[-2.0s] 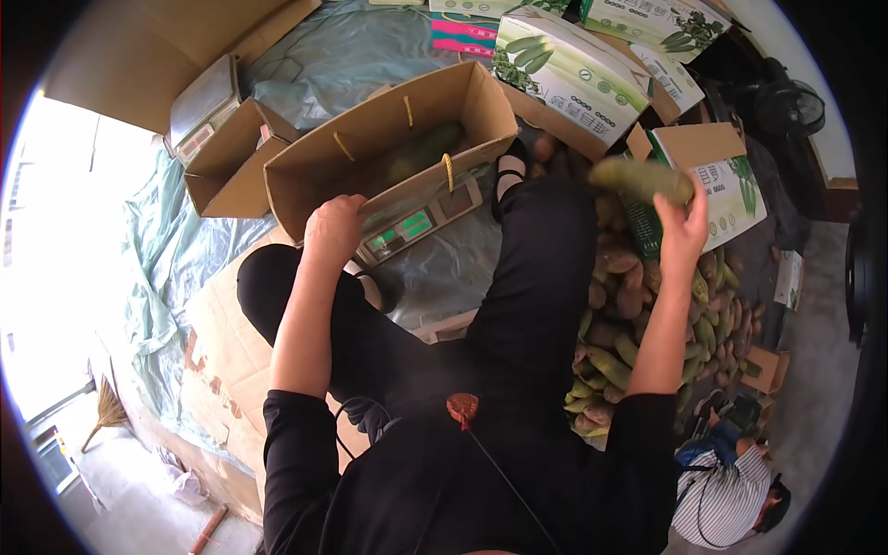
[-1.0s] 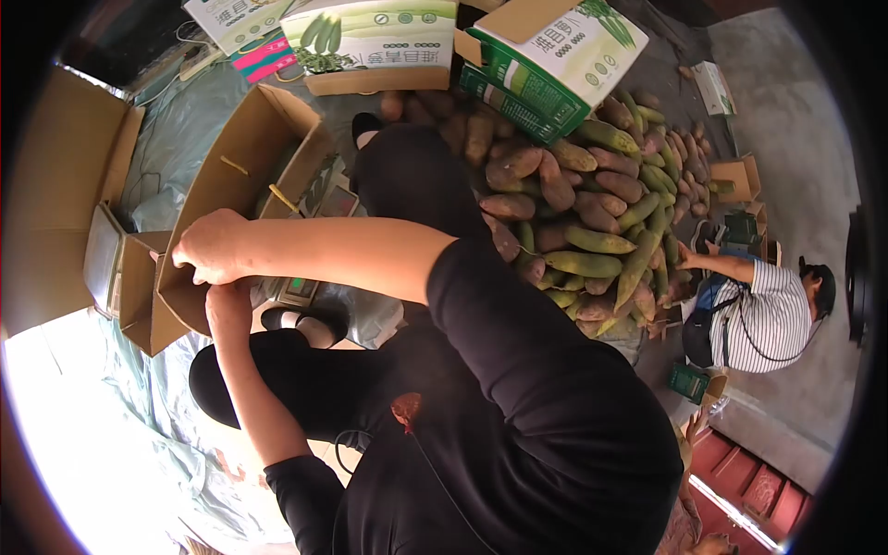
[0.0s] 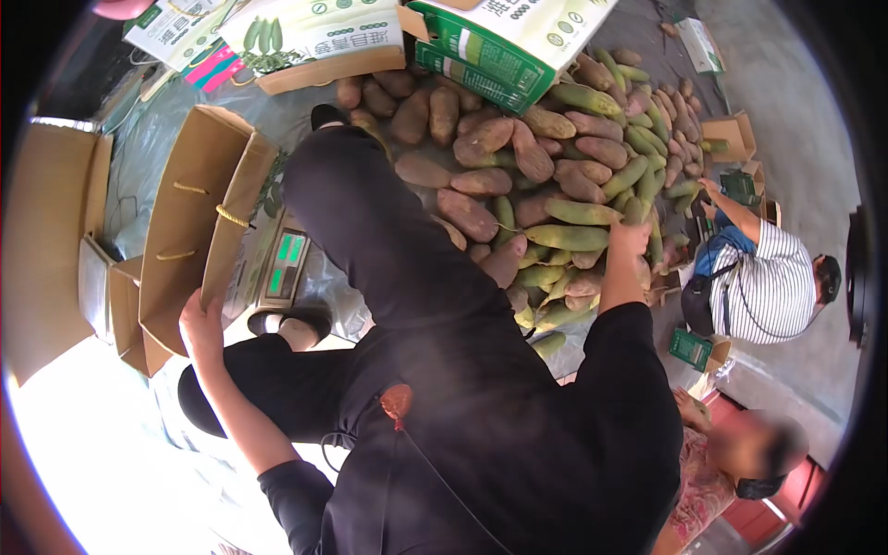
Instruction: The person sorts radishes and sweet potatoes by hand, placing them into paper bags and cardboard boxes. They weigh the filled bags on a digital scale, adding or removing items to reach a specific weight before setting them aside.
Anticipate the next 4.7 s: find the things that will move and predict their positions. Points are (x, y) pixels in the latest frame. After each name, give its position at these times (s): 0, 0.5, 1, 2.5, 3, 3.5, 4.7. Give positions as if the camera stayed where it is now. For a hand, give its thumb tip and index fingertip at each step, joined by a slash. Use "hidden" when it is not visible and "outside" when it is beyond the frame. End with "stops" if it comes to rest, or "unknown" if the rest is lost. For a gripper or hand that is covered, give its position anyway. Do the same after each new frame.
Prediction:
open carton with yellow rope handles: (211, 225) (200, 232) (191, 240) (205, 232) (208, 228) (200, 233) (194, 244)
long green radish: (634, 215) (633, 220) (594, 165) (224, 230) stops
tapered green radish: (580, 212) (580, 212) (580, 212) hidden (567, 211) (577, 212) (182, 135)
right hand: (614, 218)/(644, 226) (608, 255)/(625, 249) (581, 189)/(593, 178) (400, 109)/(390, 89) (571, 223)/(576, 197) (561, 217)/(556, 204) (153, 148)/(157, 120)

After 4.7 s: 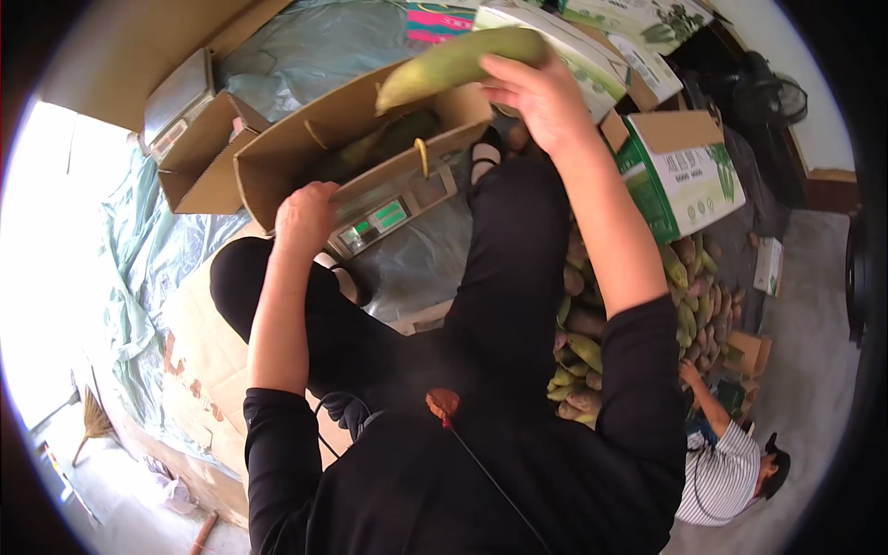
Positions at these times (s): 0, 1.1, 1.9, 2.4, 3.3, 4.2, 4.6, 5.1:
open carton with yellow rope handles: (361, 146) (387, 145) (357, 134) (347, 135) (382, 141) (397, 145) (398, 143) (384, 136)
tapered green radish: (458, 64) hidden (410, 143) (410, 143) hidden hidden hidden hidden
plump green radish: hidden (588, 349) (609, 290) (524, 63) (391, 154) hidden hidden hidden
large reddish sweet potato: (554, 342) (554, 342) hidden hidden hidden (538, 348) (547, 332) (626, 185)
left hand: (325, 203)/(334, 189) (344, 204)/(341, 178) (333, 198)/(335, 187) (328, 206)/(330, 196) (342, 193)/(342, 183) (346, 178)/(345, 168) (349, 182)/(347, 173) (358, 194)/(352, 181)
right hand: (490, 62)/(490, 43) (597, 364)/(603, 344) (602, 321)/(623, 296) (530, 113)/(534, 53) (544, 121)/(536, 93) (549, 334)/(553, 347) (546, 324)/(561, 326) (639, 189)/(650, 166)

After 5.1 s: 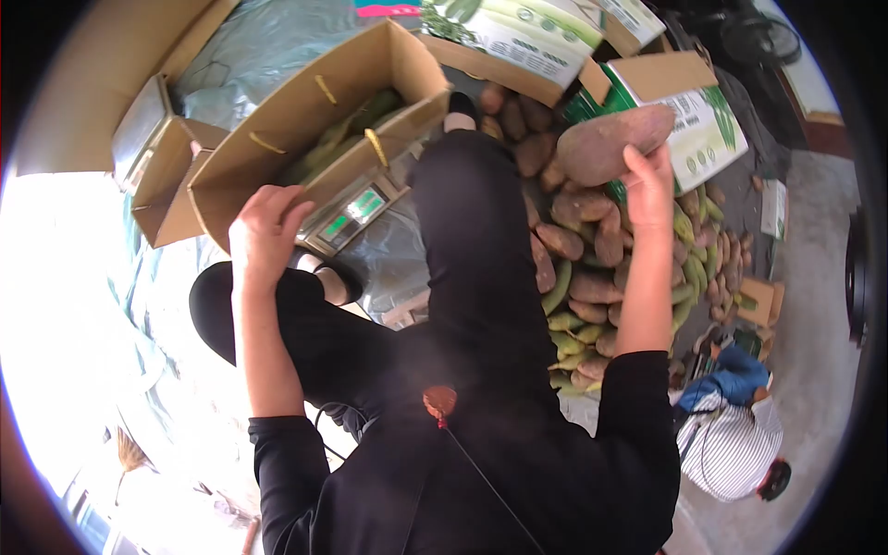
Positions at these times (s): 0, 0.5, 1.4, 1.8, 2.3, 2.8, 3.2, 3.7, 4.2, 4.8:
open carton with yellow rope handles: (322, 136) (285, 157) (331, 141) (340, 132) (338, 130) (334, 129) (335, 136) (340, 136) (323, 134) (322, 159)
large reddish sweet potato: (613, 143) (319, 84) (366, 103) stops
brown sweet potato: (559, 240) (559, 240) (559, 240) (559, 240) (556, 234) (574, 244) (584, 243) (584, 233) (611, 79) (325, 113)
left hand: (305, 205)/(298, 192) (295, 212)/(293, 194) (297, 201)/(295, 189) (289, 189)/(288, 179) (275, 185)/(277, 175) (271, 186)/(274, 178) (281, 181)/(280, 175) (290, 184)/(294, 174) (227, 177)/(226, 159) (226, 176)/(231, 158)
right hand: (628, 148)/(638, 119) (333, 99)/(290, 56) (560, 125)/(560, 97) (565, 258)/(571, 248) (551, 242)/(553, 222) (549, 235)/(553, 230) (575, 246)/(580, 238) (592, 238)/(607, 232) (661, 99)/(664, 79) (333, 102)/(348, 76)

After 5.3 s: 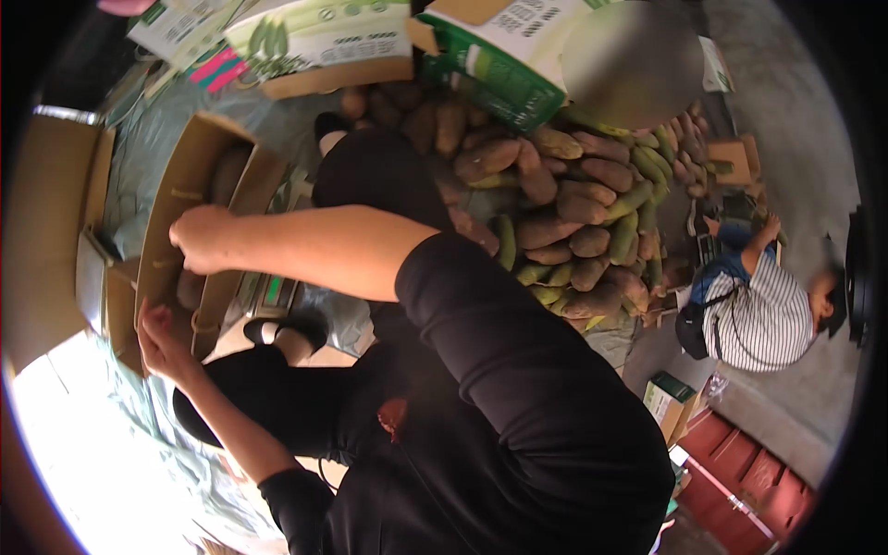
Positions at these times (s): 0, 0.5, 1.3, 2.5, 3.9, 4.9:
brown sweet potato: (190, 282) (194, 274) (201, 262) stops
green and white printed carton: (506, 49) (506, 49) (506, 49) (542, 25) stops
left hand: (144, 318)/(145, 301) (149, 308)/(152, 291) (159, 305)/(162, 291) (173, 301)/(174, 292) (178, 299)/(178, 288) (182, 298)/(181, 287)
right hand: (192, 268)/(184, 249) (212, 263)/(209, 257) (173, 179)/(160, 148) (555, 99)/(563, 64) (524, 243)/(526, 223) (458, 248)/(458, 229)

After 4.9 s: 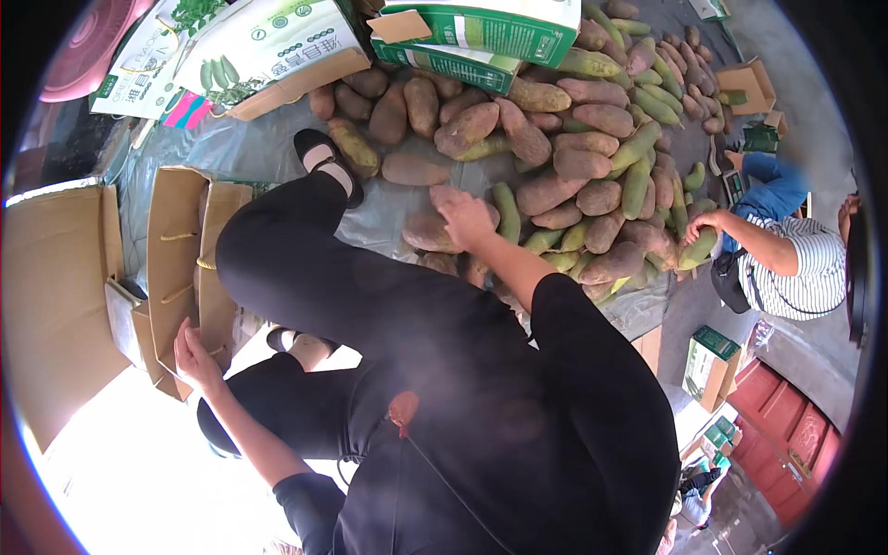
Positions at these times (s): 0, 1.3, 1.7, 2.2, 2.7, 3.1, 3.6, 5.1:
open carton with yellow rope handles: (197, 264) (196, 266) (192, 270) (194, 272) (192, 269) (194, 269) (199, 273) (192, 282)
small brown sweet potato: (472, 215) (482, 173) stops
left hand: (185, 329)/(184, 319) (185, 329)/(184, 318) (186, 327)/(185, 317) (186, 329)/(185, 320) (188, 327)/(187, 317) (207, 346)/(200, 334) (164, 375)/(152, 366) (179, 361)/(189, 375)
right hand: (450, 228)/(447, 208) (491, 209)/(491, 182) (571, 159)/(585, 142) (615, 150)/(633, 135) (527, 199)/(527, 189) (466, 216)/(467, 209) (225, 134)/(218, 117) (177, 179)/(182, 165)

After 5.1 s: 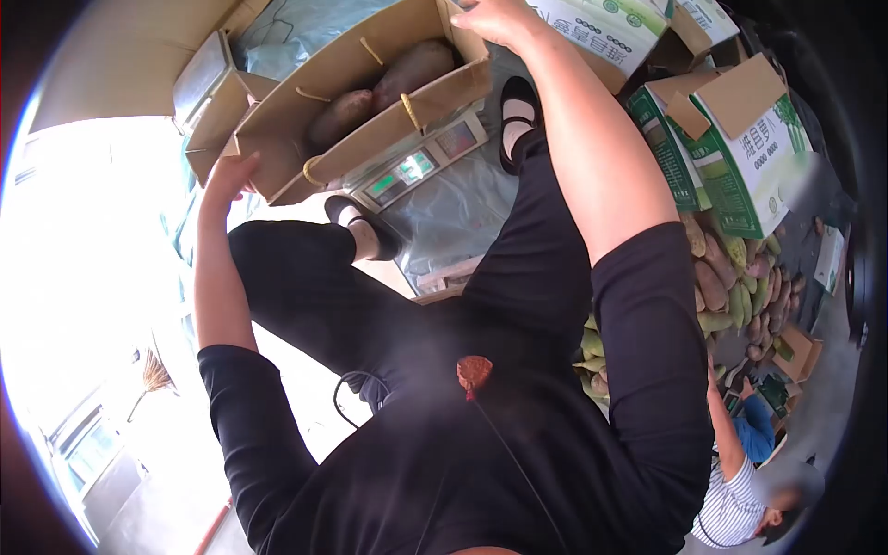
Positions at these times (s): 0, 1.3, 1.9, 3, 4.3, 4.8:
open carton with yellow rope handles: (364, 104) (374, 103) (360, 97) (363, 98) (338, 106) (267, 233)
left hand: (261, 154)/(255, 175) (262, 151)/(255, 172) (237, 139)/(233, 153) (233, 157)/(223, 161) (251, 166)/(245, 157) (209, 307)/(209, 307)
right hand: (460, 19)/(468, 14) (468, 18)/(469, 15) (454, 28)/(455, 15) (453, 39)/(453, 24) (455, 45)/(450, 33) (286, 169)/(286, 163)

